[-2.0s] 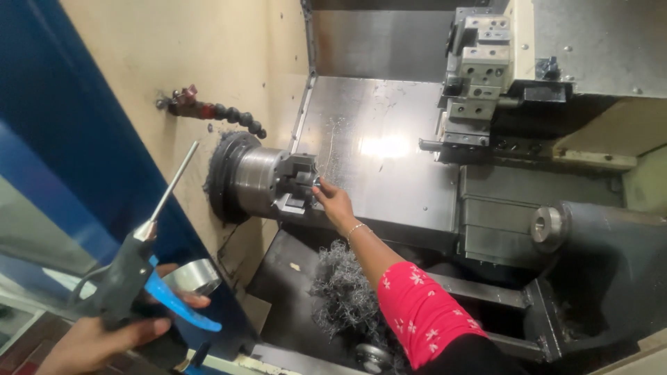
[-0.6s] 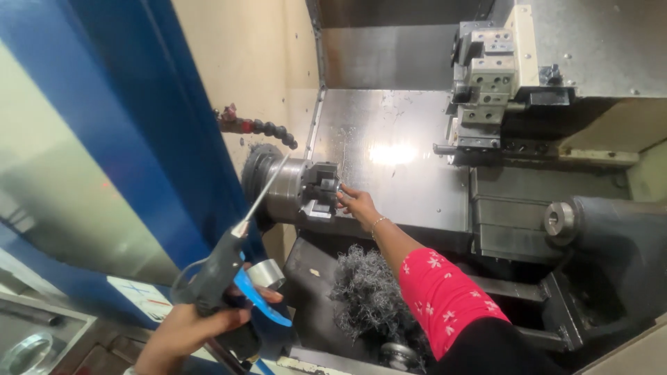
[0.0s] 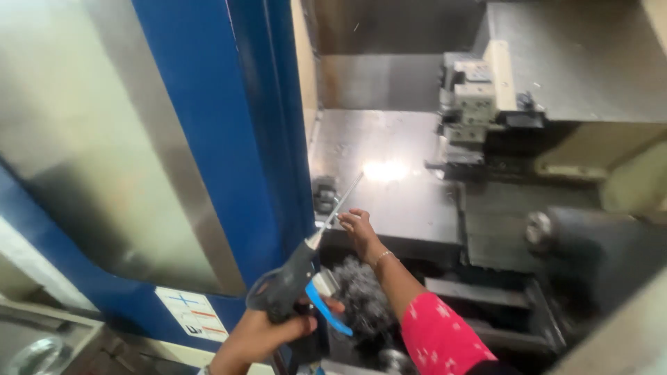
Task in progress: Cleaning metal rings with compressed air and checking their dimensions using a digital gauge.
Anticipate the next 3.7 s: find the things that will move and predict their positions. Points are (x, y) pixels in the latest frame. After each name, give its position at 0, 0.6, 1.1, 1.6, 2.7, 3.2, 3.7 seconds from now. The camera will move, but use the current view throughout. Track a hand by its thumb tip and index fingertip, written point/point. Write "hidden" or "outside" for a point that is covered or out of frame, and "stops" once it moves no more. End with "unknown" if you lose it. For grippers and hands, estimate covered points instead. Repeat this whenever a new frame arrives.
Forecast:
black air blow gun with blue trigger: (290, 285) (283, 279) outside outside outside outside outside
shiny metal ring: (325, 282) (320, 282) outside outside outside outside outside
blue sliding machine door with window: (135, 177) (244, 214) (243, 257) stops
left hand: (309, 324)/(301, 304) (304, 312)/(311, 283) outside outside outside outside outside
right hand: (345, 218)/(351, 212) outside outside outside outside outside outside

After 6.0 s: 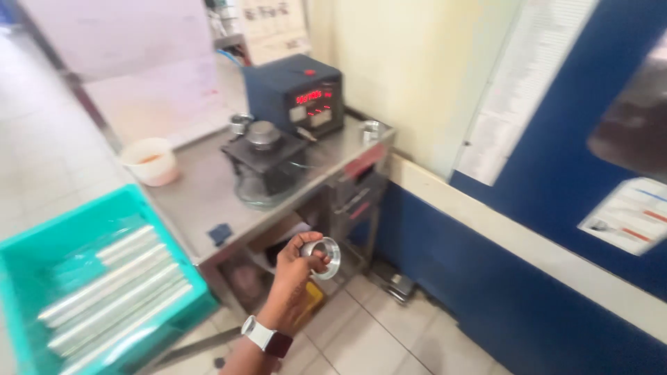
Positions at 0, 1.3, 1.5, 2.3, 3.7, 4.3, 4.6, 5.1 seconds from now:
shiny metal ring: (321, 257) (256, 125) (255, 129) (258, 131) (263, 129) (255, 121) (210, 117) hidden
left hand: (322, 270)/(321, 239) (267, 143)/(245, 130) (267, 145)/(243, 130) (277, 134)/(238, 128) (274, 133)/(245, 123) (273, 125)/(241, 112) (231, 124)/(196, 116) unknown
right hand: (624, 320)/(639, 279) (246, 138)/(255, 119) (249, 142)/(252, 121) (280, 144)/(280, 139) (288, 159)/(282, 132) (285, 163)/(280, 137) (288, 163)/(281, 138) (439, 215)/(433, 206)

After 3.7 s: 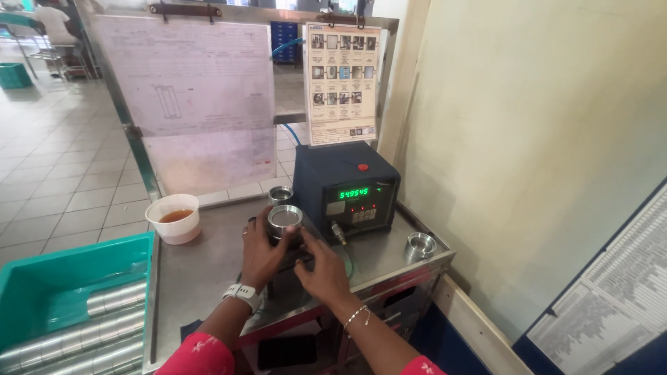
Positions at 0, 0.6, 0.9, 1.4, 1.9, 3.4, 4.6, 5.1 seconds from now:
shiny metal ring: (285, 219) (274, 212) (229, 198) hidden hidden hidden hidden hidden
left hand: (294, 228)/(269, 207) (291, 222)/(265, 198) (246, 211)/(218, 192) unknown
right hand: (299, 263)/(303, 229) (295, 266)/(299, 234) (296, 270)/(299, 237) outside unknown

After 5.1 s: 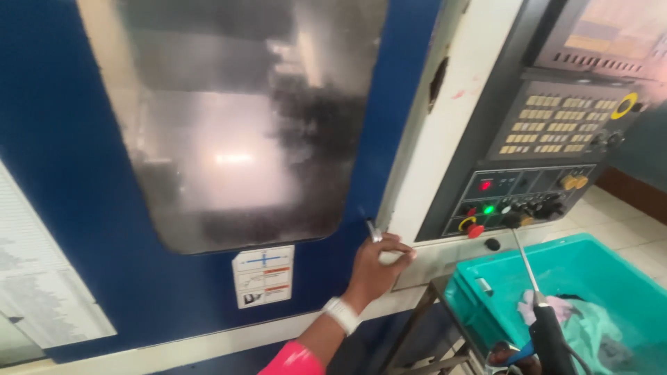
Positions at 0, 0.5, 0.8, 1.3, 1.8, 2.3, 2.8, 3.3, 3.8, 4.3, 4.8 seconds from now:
black air blow gun with blue trigger: (474, 288) (454, 294) (445, 297) (345, 209) (318, 188) (337, 202) (356, 214) (374, 225) (365, 211) (335, 172) (329, 160)
shiny metal ring: hidden hidden hidden (269, 162) (269, 162) (272, 165) (282, 184) (291, 202) (300, 220) (304, 222) (284, 241)
blue sliding machine door with window: (235, 156) (208, 169) (182, 152) (123, 149) (155, 170) (227, 139) stops
left hand: (409, 253)/(406, 248) (389, 244)/(383, 257) (344, 232)/(344, 235) (248, 222)/(250, 241) (227, 228)/(229, 238) (289, 182)/(286, 177) (259, 177)/(250, 179) (319, 218)/(309, 204) (304, 204)/(306, 204) (306, 212)/(308, 212) (289, 224)/(290, 224)

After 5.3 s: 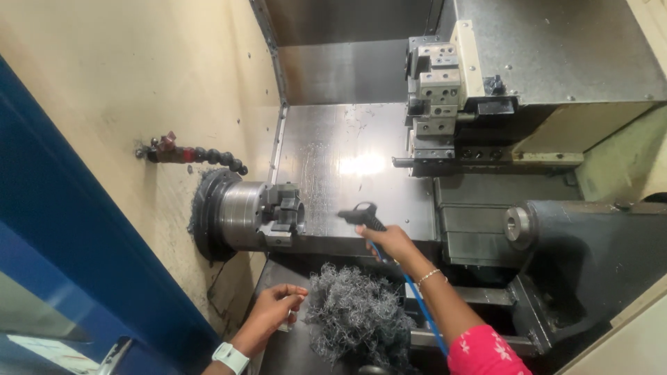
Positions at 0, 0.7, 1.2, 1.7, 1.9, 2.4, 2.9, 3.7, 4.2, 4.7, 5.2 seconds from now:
black air blow gun with blue trigger: (363, 220) (363, 225) (330, 264) (315, 319) (285, 335) (136, 324) (119, 311) (95, 339) (93, 339) (96, 350) (138, 350)
shiny metal ring: (287, 318) (303, 311) hidden hidden hidden (188, 308) (173, 305) (163, 329) (163, 329) (164, 339) (191, 339)
shiny metal ring: hidden hidden hidden (369, 245) (341, 250) (313, 211) (302, 206) (298, 210) stops
blue sliding machine door with window: (63, 250) (63, 250) (63, 250) (63, 250) (63, 250) (63, 250) (63, 250) (63, 250) (63, 250) (63, 250) outside
left hand: (301, 298)/(305, 298) (313, 295)/(317, 294) (355, 280)/(349, 302) (324, 336)/(317, 337) (294, 359)/(292, 357) (172, 349)/(187, 326) (138, 335)/(155, 298) (122, 364)/(129, 323) (124, 363)/(127, 317) outside/(138, 325) outside/(183, 356)
right hand: (358, 232)/(369, 251) (358, 236)/(366, 256) (337, 298)/(347, 296) (355, 250)/(364, 239) (336, 264)/(334, 242) (312, 197)/(309, 202) (300, 201)/(301, 208) (296, 212)/(303, 202) (296, 211)/(302, 202) (289, 214)/(296, 204) (289, 213)/(301, 199)

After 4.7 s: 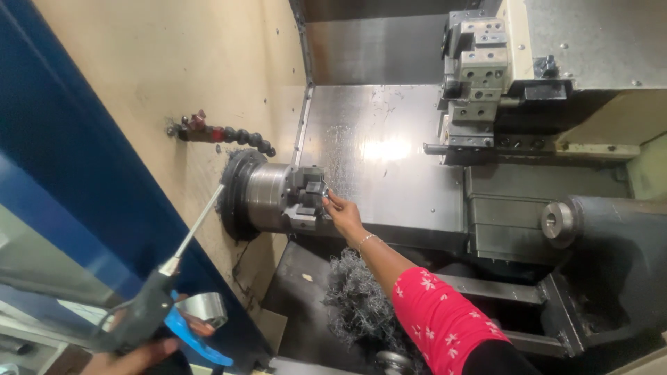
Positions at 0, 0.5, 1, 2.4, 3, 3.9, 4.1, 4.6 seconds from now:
black air blow gun with blue trigger: (144, 315) (189, 319) (262, 368) outside outside outside outside outside
shiny metal ring: (203, 310) (236, 315) hidden outside outside outside outside outside
blue sliding machine door with window: (68, 208) outside outside outside stops
left hand: (172, 342)/(181, 295) (212, 351)/(230, 330) outside outside outside outside outside outside
right hand: (323, 200)/(329, 191) (323, 199)/(334, 186) (401, 350)/(404, 336) outside outside outside outside outside

